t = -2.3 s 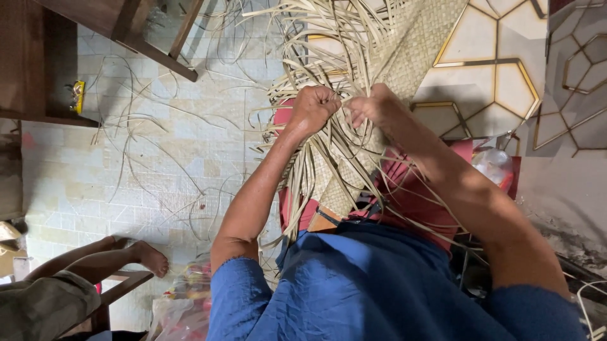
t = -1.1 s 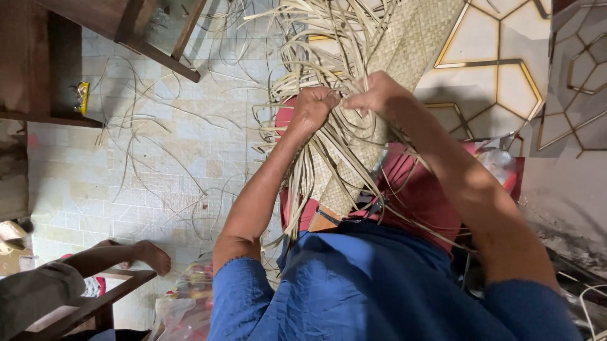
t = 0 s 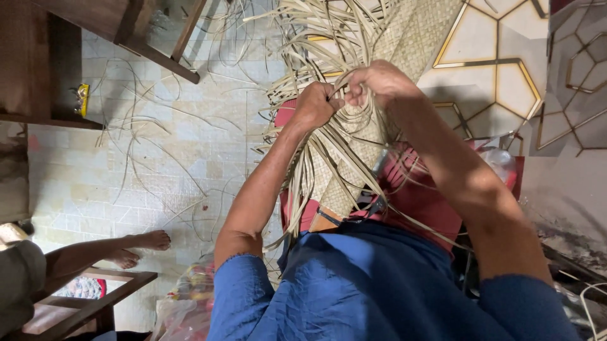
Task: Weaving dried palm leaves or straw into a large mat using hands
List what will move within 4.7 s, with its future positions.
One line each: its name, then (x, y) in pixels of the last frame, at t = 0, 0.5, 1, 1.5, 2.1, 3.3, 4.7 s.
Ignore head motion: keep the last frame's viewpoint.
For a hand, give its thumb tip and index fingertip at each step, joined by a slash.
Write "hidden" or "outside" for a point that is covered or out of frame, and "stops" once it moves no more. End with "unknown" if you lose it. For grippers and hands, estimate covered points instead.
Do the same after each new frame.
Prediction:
left hand: (345, 101)/(331, 108) (341, 102)/(339, 103) (349, 99)/(345, 104) (346, 98)/(342, 102) (349, 101)/(336, 103) (354, 101)/(344, 91) (306, 77)/(304, 87)
right hand: (348, 91)/(358, 89) (343, 87)/(349, 85) (337, 84)/(353, 80) (358, 94)/(365, 103) (346, 84)/(360, 72) (378, 120)/(378, 109) (375, 99)/(378, 100)

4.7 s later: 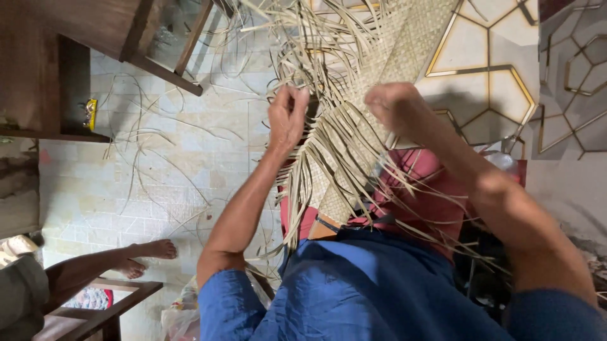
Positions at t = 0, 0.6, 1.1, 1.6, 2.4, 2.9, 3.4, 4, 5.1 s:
thin torn palm-leaf strip: hidden hidden (341, 80) (127, 148) hidden hidden hidden hidden hidden
left hand: (301, 87)/(300, 96) (305, 84)/(306, 96) (344, 89)/(344, 77) (111, 164)/(99, 161) (344, 103)/(343, 105) (316, 110)/(313, 111) (309, 117)/(316, 121) (321, 110)/(321, 113) (320, 108)/(318, 115)
right hand: (370, 106)/(373, 107) (347, 98)/(346, 90) (349, 101)/(345, 91) (357, 104)/(355, 82) (365, 92)/(364, 82) (364, 94)/(362, 85) (316, 98)/(314, 95) (333, 127)/(329, 125) (324, 105)/(330, 101)

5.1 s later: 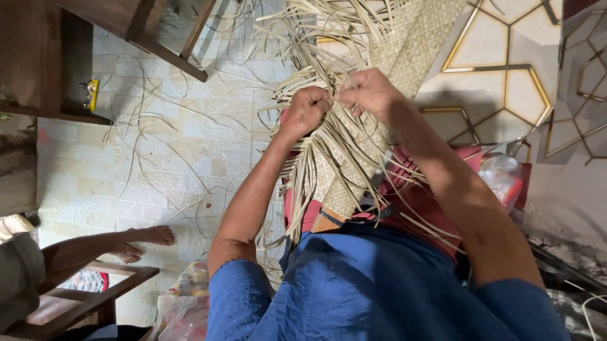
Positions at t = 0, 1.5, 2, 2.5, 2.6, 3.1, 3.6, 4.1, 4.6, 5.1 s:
left hand: (330, 102)/(328, 109) (336, 107)/(326, 110) (342, 102)/(331, 111) (343, 101)/(337, 105) (343, 103)/(340, 104) (343, 104)/(340, 104) (347, 99)/(333, 107) (348, 98)/(342, 103) (351, 103)/(339, 101) (348, 90)/(342, 99)
right hand: (334, 99)/(341, 96) (341, 75)/(348, 84) (342, 103)/(358, 101) (349, 104)/(355, 107) (350, 103)/(353, 106) (347, 84)/(351, 86) (346, 99)/(367, 100) (358, 94)/(364, 99) (351, 72)/(348, 65) (350, 101)/(361, 100)

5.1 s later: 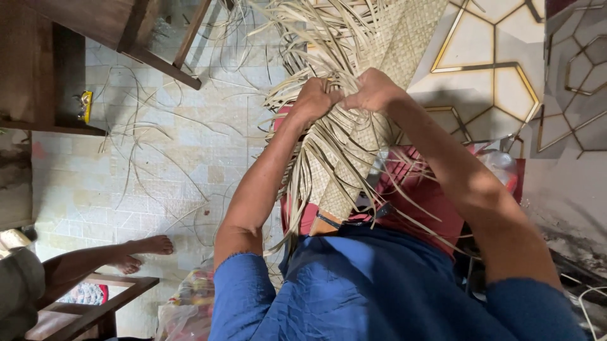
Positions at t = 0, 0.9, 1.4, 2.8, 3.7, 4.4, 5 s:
left hand: (339, 93)/(334, 101) (345, 100)/(332, 98) (346, 97)/(335, 96) (351, 99)/(350, 89) (258, 21)/(246, 50) (306, 120)/(305, 120) (260, 132)/(260, 121)
right hand: (341, 104)/(352, 102) (348, 88)/(346, 88) (344, 83)/(353, 79) (355, 121)/(353, 114) (407, 195)/(414, 190) (380, 96)/(370, 80) (370, 89)/(360, 81)

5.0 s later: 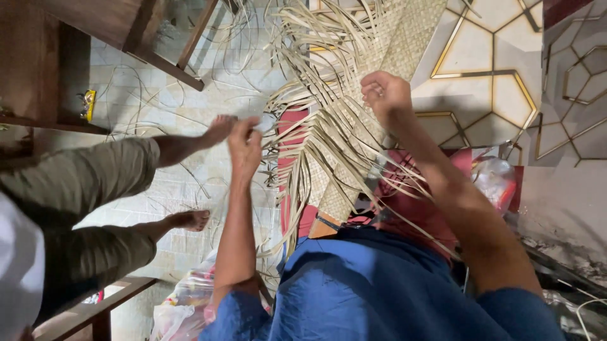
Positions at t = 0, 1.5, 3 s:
left hand: (261, 133)/(261, 123) (353, 92)/(357, 85) (328, 99)/(318, 109)
right hand: (370, 94)/(360, 85) (358, 90)/(354, 84) (364, 80)/(359, 74)

